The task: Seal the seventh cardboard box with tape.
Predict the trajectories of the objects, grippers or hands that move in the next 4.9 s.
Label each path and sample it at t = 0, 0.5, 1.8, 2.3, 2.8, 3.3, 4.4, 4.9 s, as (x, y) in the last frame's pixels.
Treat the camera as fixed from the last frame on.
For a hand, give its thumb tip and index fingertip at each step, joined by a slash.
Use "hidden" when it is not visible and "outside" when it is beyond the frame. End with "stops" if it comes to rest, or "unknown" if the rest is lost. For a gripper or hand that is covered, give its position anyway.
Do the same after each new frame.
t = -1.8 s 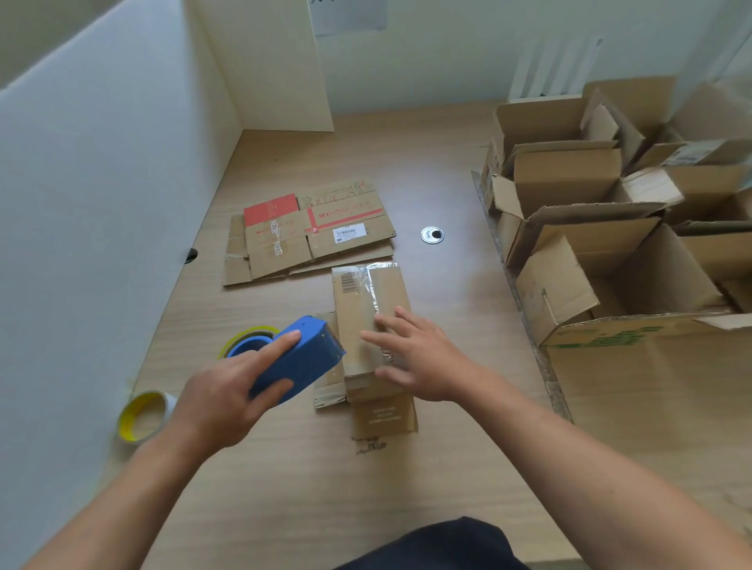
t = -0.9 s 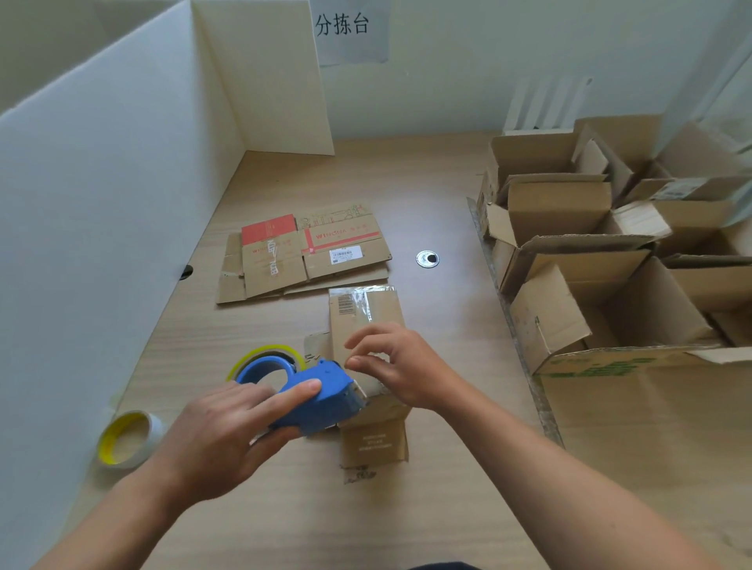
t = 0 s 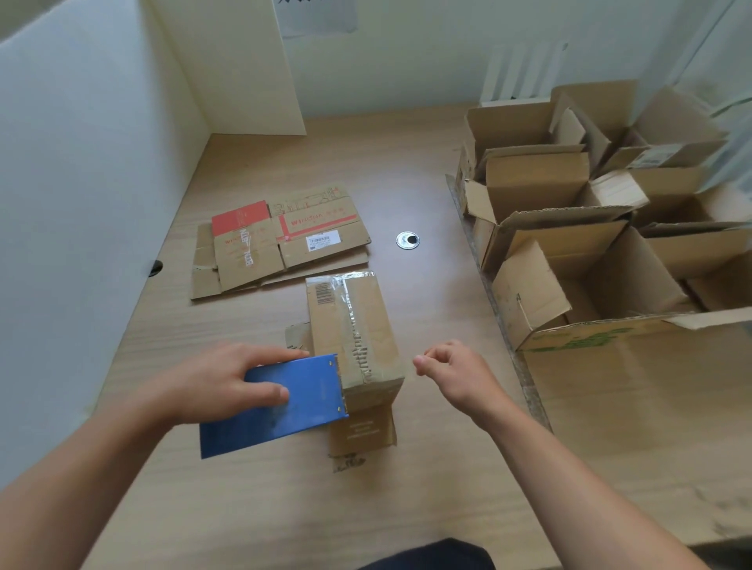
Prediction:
blue tape dispenser: (276, 405) (282, 399) (282, 408) (279, 407) (278, 411) (265, 422) (273, 416) (252, 422)
left hand: (286, 391)/(316, 361) (303, 378)/(323, 356) (299, 387)/(321, 366) (298, 385)/(315, 361) (295, 390)/(316, 362) (273, 407)/(300, 375) (267, 388)/(278, 350) (251, 419)/(242, 378)
right hand: (413, 357)/(419, 376) (413, 359)/(420, 380) (388, 382)/(406, 402) (386, 379)/(396, 381) (360, 383)/(343, 348) (363, 379)/(347, 351) (353, 382)/(344, 351) (349, 386)/(339, 355)

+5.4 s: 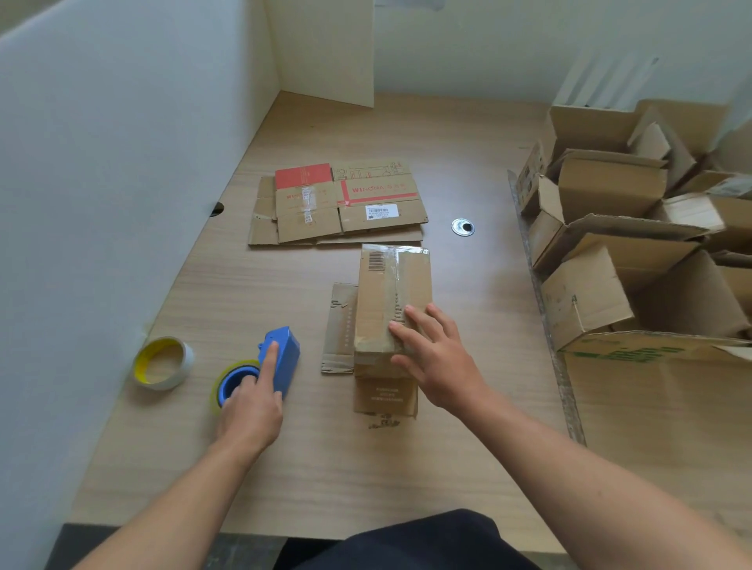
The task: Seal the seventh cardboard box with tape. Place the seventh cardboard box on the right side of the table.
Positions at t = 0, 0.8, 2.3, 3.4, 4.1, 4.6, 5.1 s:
small brown cardboard box with barcode and white strip: (391, 314) (388, 318) (418, 353) (422, 303) (406, 285) (419, 297) (424, 274)
left hand: (278, 388)/(265, 339) (355, 343)/(348, 319) (375, 332)/(361, 311) (401, 320)/(375, 263) (379, 280)/(353, 250) (397, 294)/(376, 262) (396, 282)/(376, 260)
right hand: (396, 355)/(393, 323) (413, 366)/(405, 330) (486, 316)/(474, 300) (511, 284)/(491, 284) (489, 296)/(468, 312) (500, 295)/(480, 301) (499, 298)/(493, 297)

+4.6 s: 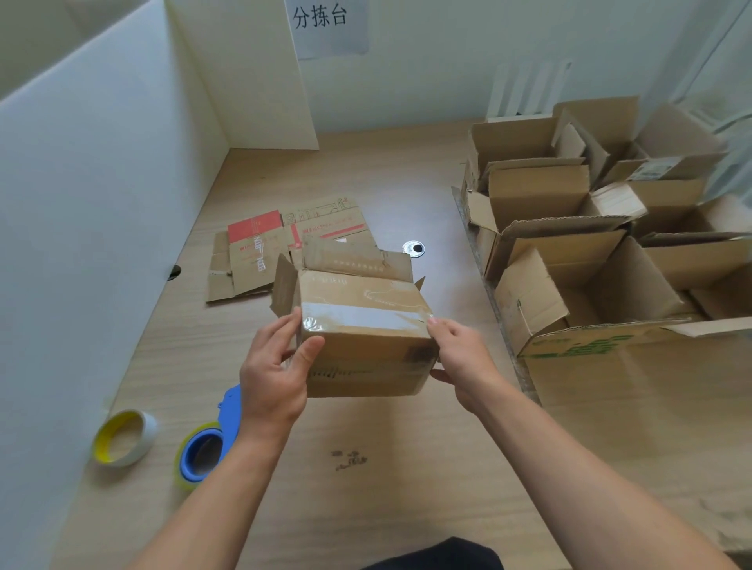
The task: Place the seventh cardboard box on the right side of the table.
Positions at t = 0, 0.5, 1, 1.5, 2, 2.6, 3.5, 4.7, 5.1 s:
small brown cardboard box with barcode and white strip: (362, 329) (364, 306) (366, 345) (370, 368) (371, 370) (369, 371) (373, 362) (424, 353) (494, 394)
left hand: (317, 336)/(299, 307) (314, 325)/(300, 305) (317, 371)/(304, 340) (307, 400)/(307, 368) (301, 370)/(293, 341) (315, 400)/(294, 344) (323, 386)/(292, 331) (364, 366)/(355, 334) (427, 403)/(415, 351)
right hand: (434, 316)/(417, 325) (433, 319)/(427, 319) (425, 327)/(427, 321) (463, 327)/(436, 332) (439, 324)/(443, 300) (418, 325)/(414, 287) (431, 290)/(422, 287) (456, 384)/(478, 350) (555, 451)/(581, 415)

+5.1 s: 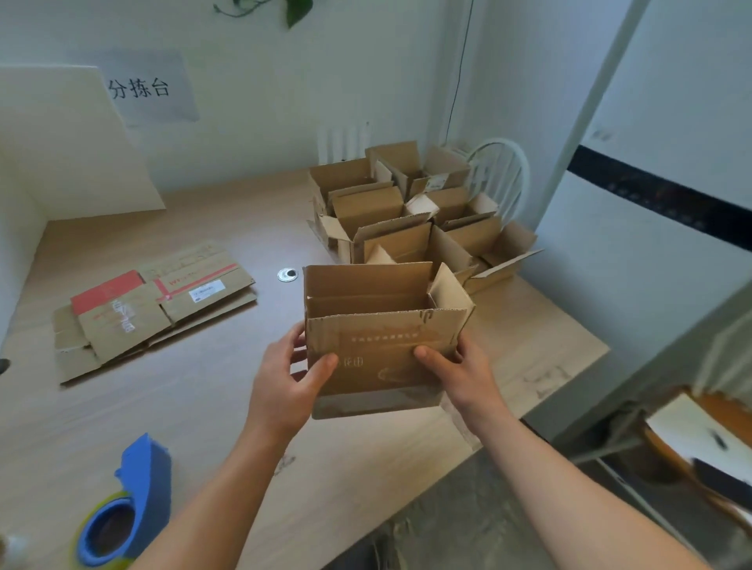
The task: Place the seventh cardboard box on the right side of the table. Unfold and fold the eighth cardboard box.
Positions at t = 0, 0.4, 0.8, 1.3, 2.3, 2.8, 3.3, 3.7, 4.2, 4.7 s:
small brown cardboard box with barcode and white strip: (378, 344) (420, 347) (466, 334) (512, 311) (517, 306) stops
cardboard box with red flaps and red print: (162, 302) (162, 302) (162, 302) (162, 302) (162, 302) (162, 302) (162, 302) (162, 302) (171, 303) (198, 323)
left hand: (329, 352)/(310, 320) (383, 357)/(358, 322) (463, 331)/(439, 302) (541, 312)/(511, 287) (501, 328)/(480, 303) (414, 349)/(400, 325) (277, 367)/(262, 341) (190, 336)/(178, 317) (115, 323)/(106, 315) (102, 321)/(85, 321)
right hand: (416, 343)/(427, 323) (464, 353)/(488, 316) (547, 319)/(567, 298) (582, 293)/(593, 264) (591, 313)/(590, 315) (480, 338)/(477, 334) (340, 331)/(346, 325) (263, 293)/(267, 290) (215, 275)/(220, 273) (212, 265)/(223, 260)

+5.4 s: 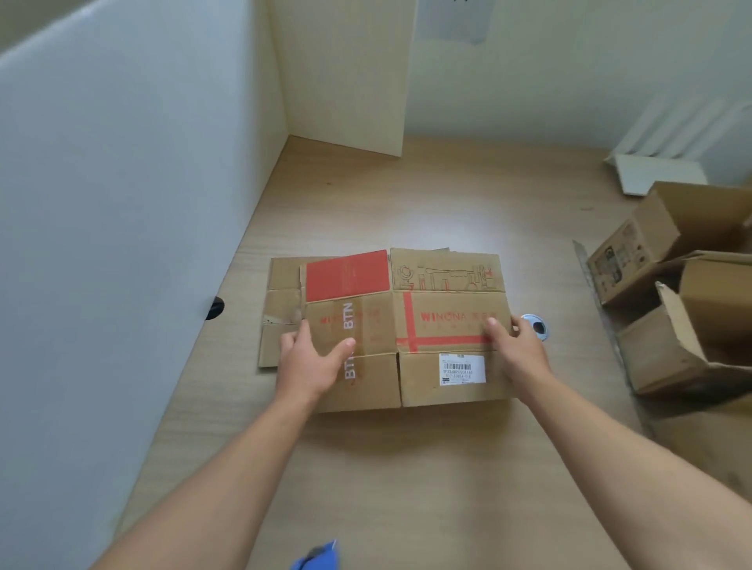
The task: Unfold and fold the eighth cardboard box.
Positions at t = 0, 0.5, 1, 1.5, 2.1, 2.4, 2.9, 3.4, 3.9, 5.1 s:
cardboard box with red flaps and red print: (405, 329) (468, 412) (495, 495) (488, 527) (475, 520) (476, 526) (513, 514) (484, 556) (466, 552) (464, 537)
left hand: (351, 337)/(308, 320) outside/(395, 406) outside outside outside/(432, 563) outside/(468, 530) outside/(495, 542) outside/(446, 559) outside/(428, 569) outside
right hand: (491, 317)/(498, 314) (604, 443)/(607, 406) outside outside outside/(666, 555) outside/(668, 537) outside/(673, 529) outside/(612, 542) outside/(562, 515) outside

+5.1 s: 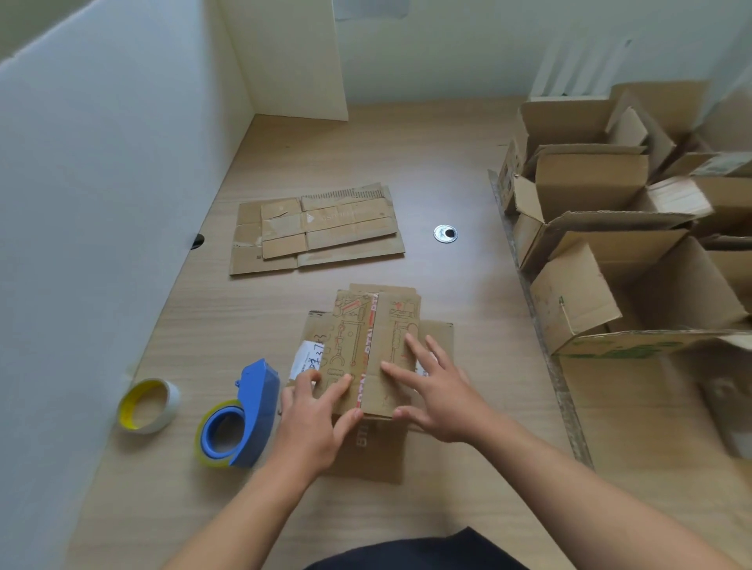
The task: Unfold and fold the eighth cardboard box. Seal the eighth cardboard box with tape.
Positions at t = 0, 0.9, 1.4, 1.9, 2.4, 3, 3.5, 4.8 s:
blue tape dispenser: (241, 418) (233, 406) (225, 404) (247, 388) (286, 386) (300, 385) (324, 379) (342, 387)
cardboard box with red flaps and red print: (371, 358) (358, 349) stops
left hand: (358, 406)/(345, 371) (264, 415)/(244, 378) (260, 419)/(237, 375) (263, 406)/(256, 355) (294, 417)/(312, 384) (299, 422)/(323, 383) (313, 421)/(345, 380) (325, 411)/(356, 371)
right hand: (392, 409)/(385, 359) (361, 406)/(351, 366) (360, 396)/(351, 361) (355, 394)/(347, 356) (354, 379)/(345, 352) (361, 376)/(359, 382) (430, 387)/(431, 399) (415, 380)/(423, 401)

